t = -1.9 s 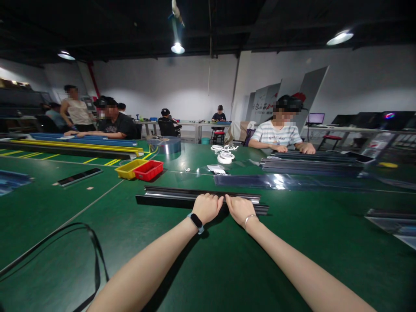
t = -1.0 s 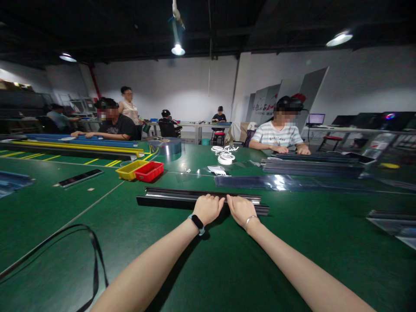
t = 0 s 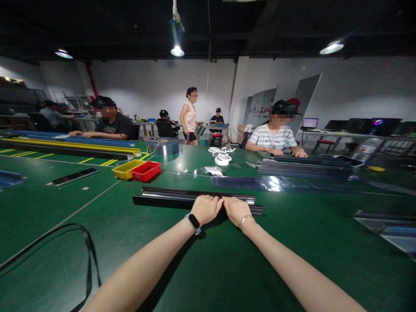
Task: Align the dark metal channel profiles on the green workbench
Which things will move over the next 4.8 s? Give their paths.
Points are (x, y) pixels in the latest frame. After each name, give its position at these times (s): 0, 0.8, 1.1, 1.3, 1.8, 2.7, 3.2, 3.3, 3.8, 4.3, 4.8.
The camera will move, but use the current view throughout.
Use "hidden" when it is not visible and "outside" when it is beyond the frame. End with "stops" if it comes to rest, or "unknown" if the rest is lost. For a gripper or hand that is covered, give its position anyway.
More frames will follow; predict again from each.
long black metal channel profile: (198, 202) (198, 202) (197, 202) (196, 202) (196, 201) (193, 200) (191, 200) stops

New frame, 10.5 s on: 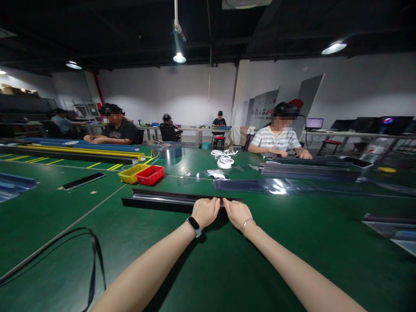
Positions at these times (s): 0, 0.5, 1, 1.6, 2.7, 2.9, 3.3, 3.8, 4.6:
long black metal channel profile: (186, 204) (186, 204) (186, 204) (186, 203) (182, 203) (181, 202) stops

